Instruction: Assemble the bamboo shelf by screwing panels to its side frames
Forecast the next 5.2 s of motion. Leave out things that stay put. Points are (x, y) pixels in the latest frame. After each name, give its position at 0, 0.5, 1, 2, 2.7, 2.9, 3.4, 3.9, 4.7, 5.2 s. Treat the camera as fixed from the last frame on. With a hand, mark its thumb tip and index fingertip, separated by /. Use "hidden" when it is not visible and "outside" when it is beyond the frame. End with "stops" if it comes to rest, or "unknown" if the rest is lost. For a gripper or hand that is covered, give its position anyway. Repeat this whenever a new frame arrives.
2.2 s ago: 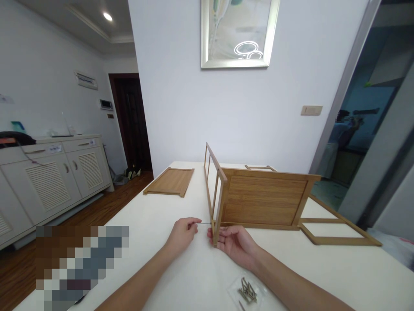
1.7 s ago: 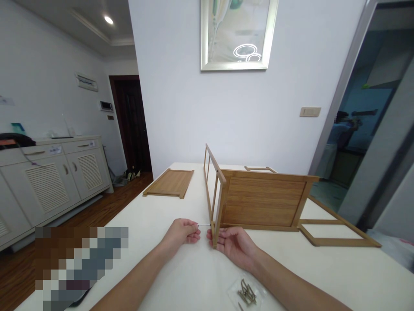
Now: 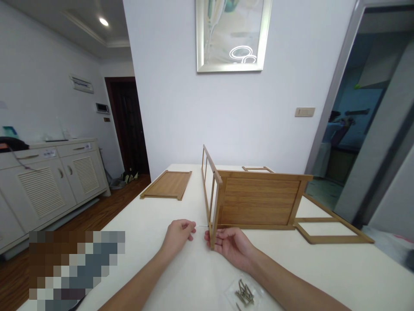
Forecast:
left hand: (195, 222)/(196, 229) (196, 222)/(195, 224) (197, 222)/(196, 220) (199, 226)/(195, 225) (196, 225)/(196, 225) (195, 225)/(196, 224) (195, 226)/(196, 226) (196, 226)/(196, 228) (196, 227)/(196, 229) (202, 228)/(198, 229)

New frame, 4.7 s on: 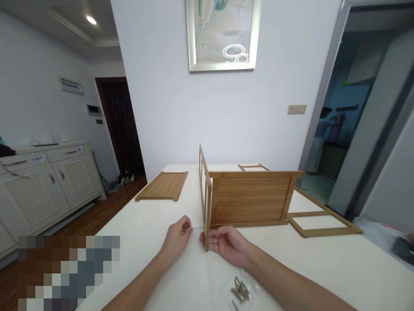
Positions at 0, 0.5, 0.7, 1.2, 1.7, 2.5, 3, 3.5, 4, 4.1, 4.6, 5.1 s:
small metal hex key: (197, 228) (199, 226) (198, 228) (200, 227) (201, 227) (202, 229) (199, 227) (200, 224) (196, 217) (196, 207) (196, 176) (198, 179)
left hand: (191, 228)/(191, 229) (197, 228)/(193, 229) (197, 224)/(192, 226) (200, 225)/(195, 228) (201, 225)/(196, 227) (201, 227)/(196, 228) (197, 223)/(195, 228) (196, 222)/(193, 227) (193, 213)/(190, 215) (191, 205)/(188, 205) (192, 171)/(189, 174) (192, 173)/(190, 175)
right hand: (214, 234)/(207, 231) (212, 232)/(206, 231) (211, 232)/(205, 231) (207, 237)/(208, 239) (207, 236)/(208, 238) (214, 232)/(209, 232) (220, 225)/(218, 227) (218, 225)/(218, 228) (223, 203)/(219, 204) (225, 186)/(221, 186) (214, 176)/(206, 175) (213, 177)/(205, 178)

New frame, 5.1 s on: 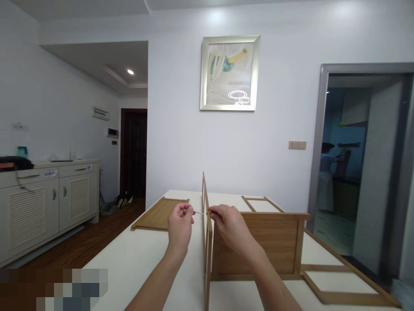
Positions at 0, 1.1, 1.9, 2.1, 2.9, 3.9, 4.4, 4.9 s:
left hand: (193, 205)/(191, 207) (196, 205)/(193, 207) (196, 204)/(193, 208) (197, 209)/(193, 211) (192, 201)/(196, 210) (194, 204)/(190, 217) stops

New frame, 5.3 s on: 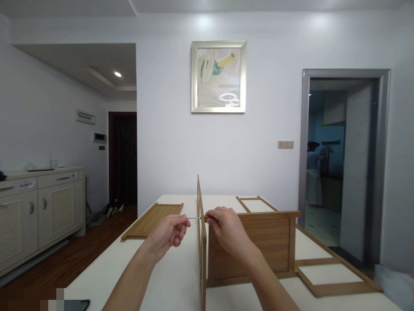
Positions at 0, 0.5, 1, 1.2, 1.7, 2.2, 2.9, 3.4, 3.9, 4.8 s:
small metal hex key: (193, 218) (193, 217) (193, 218) (194, 219) (194, 218) (194, 218) (194, 217) (194, 217) (187, 225) (189, 283)
left hand: (189, 214)/(189, 225) (191, 221)/(192, 227) (193, 223)/(190, 229) (193, 223)/(190, 228) (191, 222)/(192, 218) (191, 222)/(191, 218) (184, 220)/(189, 219) (184, 218)/(188, 221) (179, 218)/(184, 220) (179, 282)/(184, 284)
right hand: (211, 217)/(205, 221) (211, 217)/(205, 221) (210, 217)/(205, 219) (210, 217)/(204, 218) (209, 218)/(202, 217) (209, 218)/(201, 217) (209, 218)/(202, 216) (209, 218)/(201, 217) (209, 218)/(203, 214) (213, 290)/(205, 281)

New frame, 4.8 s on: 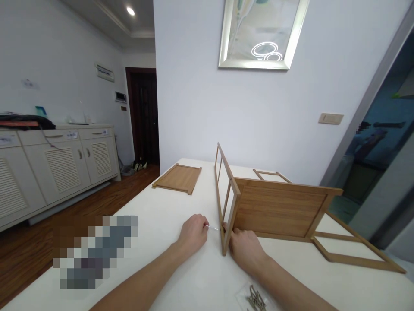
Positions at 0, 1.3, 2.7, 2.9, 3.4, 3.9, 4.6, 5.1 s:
bamboo shelf panel: (278, 211) (279, 207) (277, 207) (276, 207) (275, 207) (274, 206) (273, 208) (268, 209)

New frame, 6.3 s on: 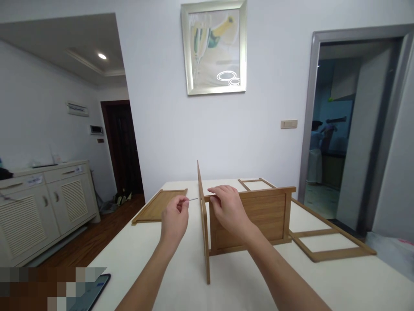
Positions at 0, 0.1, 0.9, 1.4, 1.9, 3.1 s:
right hand: (215, 196)/(207, 192) (212, 196)/(203, 192) (207, 195)/(199, 196) stops

